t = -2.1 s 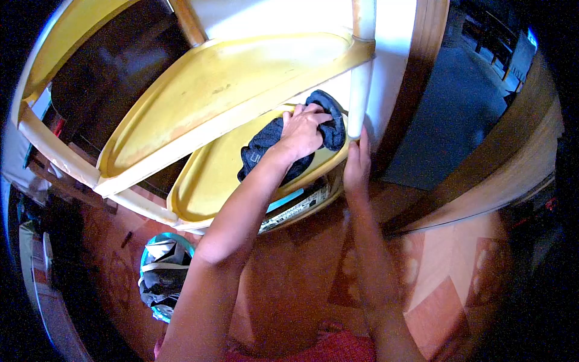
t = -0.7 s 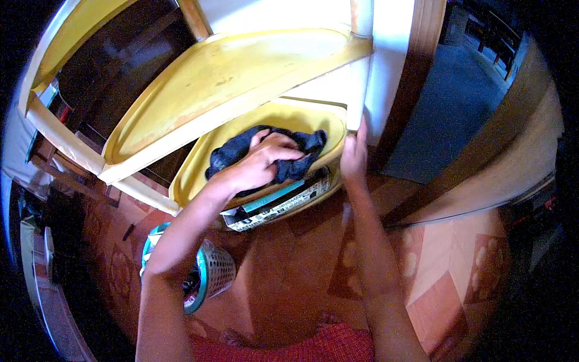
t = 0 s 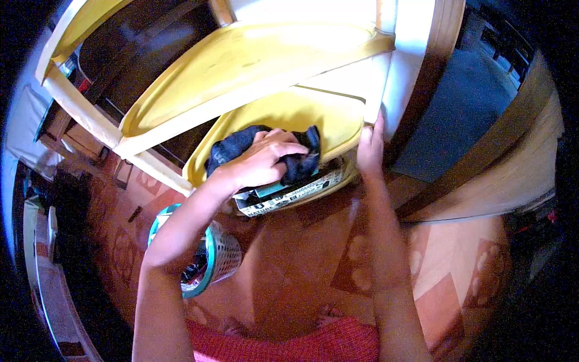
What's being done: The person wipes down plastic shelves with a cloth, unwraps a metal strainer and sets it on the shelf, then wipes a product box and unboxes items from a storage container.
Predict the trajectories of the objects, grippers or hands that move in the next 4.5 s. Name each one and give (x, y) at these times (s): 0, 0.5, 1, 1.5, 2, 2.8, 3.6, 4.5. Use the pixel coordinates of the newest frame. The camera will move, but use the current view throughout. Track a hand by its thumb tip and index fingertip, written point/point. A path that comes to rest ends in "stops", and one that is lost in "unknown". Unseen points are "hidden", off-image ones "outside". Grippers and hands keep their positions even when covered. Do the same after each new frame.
blue and black cloth: (261, 152) (204, 173) (205, 223) (226, 245) (226, 268) (244, 254) (287, 240) (232, 190)
left hand: (275, 169)/(304, 153) (215, 192)/(226, 185) (189, 218)/(201, 205) (202, 229)/(216, 220) (205, 249)/(222, 242) (174, 247)/(173, 217) (234, 244)/(251, 234) (192, 197)/(177, 176)
right hand: (366, 128)/(380, 107) (365, 125)/(381, 106) (253, 233)/(260, 193) (250, 251)/(252, 240) (248, 271)/(258, 253) (348, 252)/(352, 227) (295, 233)/(307, 208) (206, 192)/(214, 180)

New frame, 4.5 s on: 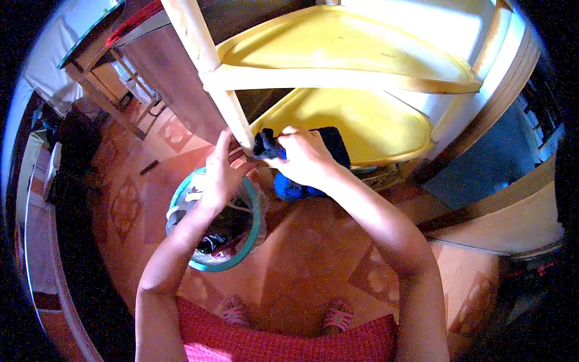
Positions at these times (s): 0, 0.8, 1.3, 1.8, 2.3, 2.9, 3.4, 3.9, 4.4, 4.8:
blue and black cloth: (306, 163) (364, 156) (424, 142) (384, 113) (401, 215) (357, 206) (366, 219) (379, 261) (375, 284) (354, 297)
open cardboard storage box: (366, 178) (366, 178) (366, 178) (366, 178) (366, 178) (341, 184) (348, 197) (353, 229) (334, 263) (334, 259)
clear plastic bag: hidden hidden hidden hidden hidden hidden (349, 170) (360, 188) (338, 236) (337, 245)
metal mesh strainer: hidden hidden hidden hidden hidden hidden hidden (329, 190) (311, 244) (312, 250)
green and white product box: (356, 179) (356, 179) (356, 179) (356, 179) (356, 179) (356, 179) (354, 187) (358, 225) (339, 265) (338, 271)
left hand: (253, 161)/(243, 132) (258, 160)/(246, 133) (258, 162)/(249, 133) (256, 161)/(247, 133) (263, 216)/(266, 187) (267, 257)/(275, 243) (280, 210)/(270, 200) (289, 203)/(297, 203) (282, 271)/(282, 258) (286, 271)/(284, 250)
right hand: (275, 158)/(285, 148) (357, 162)/(344, 149) (411, 138)/(413, 138) (350, 90)/(350, 83) (410, 215)/(408, 187) (352, 194)/(346, 185) (358, 211)/(353, 206) (368, 266)/(364, 257) (357, 294)/(350, 288) (360, 295)/(347, 284)

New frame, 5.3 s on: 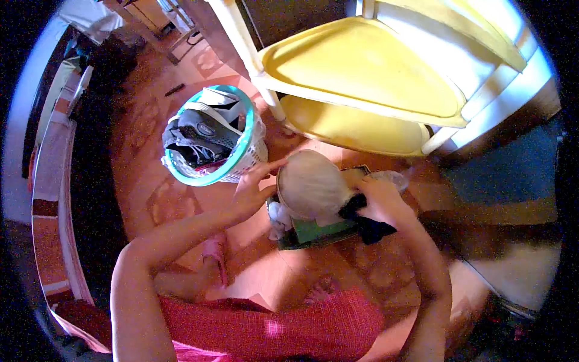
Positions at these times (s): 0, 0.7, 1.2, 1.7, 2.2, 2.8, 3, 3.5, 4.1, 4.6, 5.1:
blue and black cloth: (366, 220) (266, 216) (270, 207) (255, 206) stops
clear plastic bag: (318, 186) (191, 133) (148, 112) (130, 91) (144, 90) (132, 139) (131, 145) (154, 108) (161, 124) (143, 135) (129, 157)
metal mesh strainer: (312, 184) (181, 121) (131, 100) (141, 84) (124, 92) (107, 115) (108, 120) (132, 128) (158, 92) (153, 96) (117, 84)
left hand: (277, 190)/(282, 162) (150, 92)/(156, 104) (99, 91)/(107, 102) (106, 95)/(113, 104) (90, 108)/(102, 111) (100, 106)/(109, 115) (99, 105)/(110, 116) (94, 111)/(107, 107) (110, 122)/(122, 124) (122, 109)/(107, 97) (118, 109)/(120, 100)
right hand: (363, 209)/(354, 183) (293, 197)/(287, 166) (291, 185)/(291, 165) (130, 114)/(113, 111) (164, 97)/(176, 94) (131, 127)/(130, 102) (132, 129)/(141, 116) (167, 29)/(182, 57) outside/(247, 16) outside/(233, 32) outside/(199, 10)

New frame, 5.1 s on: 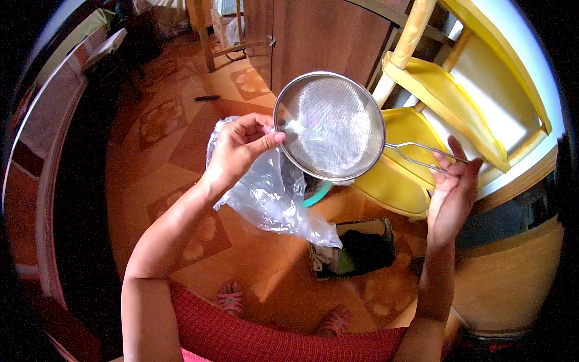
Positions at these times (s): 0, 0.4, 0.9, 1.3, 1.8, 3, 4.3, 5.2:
clear plastic bag: (267, 190) (269, 188) (270, 179) (272, 156) (286, 137) (288, 147) (320, 142) (311, 161)
metal mesh strainer: (329, 127) (313, 116) (302, 132) (305, 136) (268, 115) (279, 119) (330, 79) (310, 104)
left hand: (281, 138)/(279, 128) (266, 120)/(263, 116) (259, 130)/(264, 97) (249, 107)/(253, 79) (307, 161)/(332, 132) (250, 118)/(251, 113) (277, 169)/(280, 134) (280, 137)/(279, 143)
right hand: (480, 162)/(449, 157) (462, 171)/(438, 167) (395, 203)/(399, 188) (392, 184)/(391, 174) (352, 174)/(346, 170) (357, 165)/(403, 91) (348, 168)/(340, 161) (357, 166)/(345, 168)

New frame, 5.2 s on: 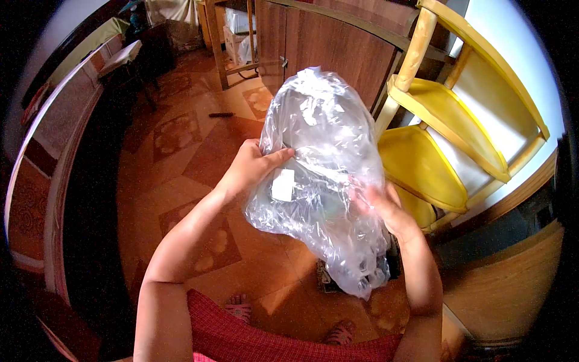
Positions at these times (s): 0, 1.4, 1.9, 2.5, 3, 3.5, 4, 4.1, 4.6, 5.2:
blue and black cloth: (376, 266) (376, 266) (376, 266) (376, 266) (376, 266) (376, 266) (376, 266) (376, 266) (369, 266) (413, 251)
clear plastic bag: (321, 176) (298, 158) (342, 156) (358, 132) (317, 134) (465, 141) (470, 121) (481, 137) (468, 132) (468, 132)
metal mesh strainer: (321, 122) (288, 126) (341, 106) (371, 96) (298, 112) (466, 104) (462, 112) (474, 134) hidden hidden
left hand: (292, 153)/(291, 159) (246, 156)/(248, 120) (269, 132)/(293, 119) (320, 150)/(330, 137) (331, 162)/(330, 148) (386, 188)/(388, 174) (355, 212)/(359, 207) (348, 228)/(350, 224) (342, 267)/(347, 259) (320, 254)/(317, 242)
right hand: (364, 181)/(352, 183) (355, 222)/(341, 178) (370, 194)/(358, 186) (387, 170)/(382, 158) (359, 209)/(388, 153) (492, 203)/(490, 181) (477, 143)/(479, 123) (483, 148)/(497, 125) (376, 275)/(379, 256) (415, 251)/(414, 241)

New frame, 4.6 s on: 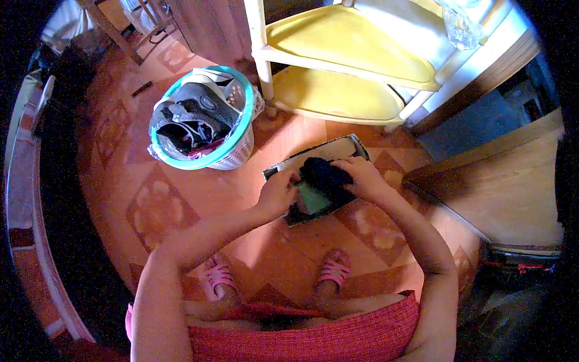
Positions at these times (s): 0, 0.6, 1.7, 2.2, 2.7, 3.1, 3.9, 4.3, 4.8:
blue and black cloth: (327, 176) (367, 140) (305, 179) (298, 153) (301, 144) (258, 151) (223, 151) (181, 128) (208, 112)
open cardboard storage box: (317, 179) (317, 179) (228, 197) (171, 207) stops
green and white product box: (313, 196) (313, 196) (257, 194) (252, 188) (250, 189) (227, 181) (206, 162) (230, 175) (202, 153)
left hand: (294, 187)/(296, 177) (260, 181)/(253, 168) (214, 206)/(216, 199) (229, 203)/(208, 184) (251, 216)/(225, 197) (243, 207)/(209, 198) (218, 191)/(198, 172) (231, 195)/(210, 175) (237, 194)/(192, 172)
right hand: (342, 185)/(337, 161) (371, 141)/(365, 127) (307, 173)/(299, 181) (295, 144)/(294, 149) (302, 137)/(291, 141) (253, 160)/(250, 155) (226, 196)/(217, 154) (192, 141)/(186, 115) (194, 141)/(205, 106)

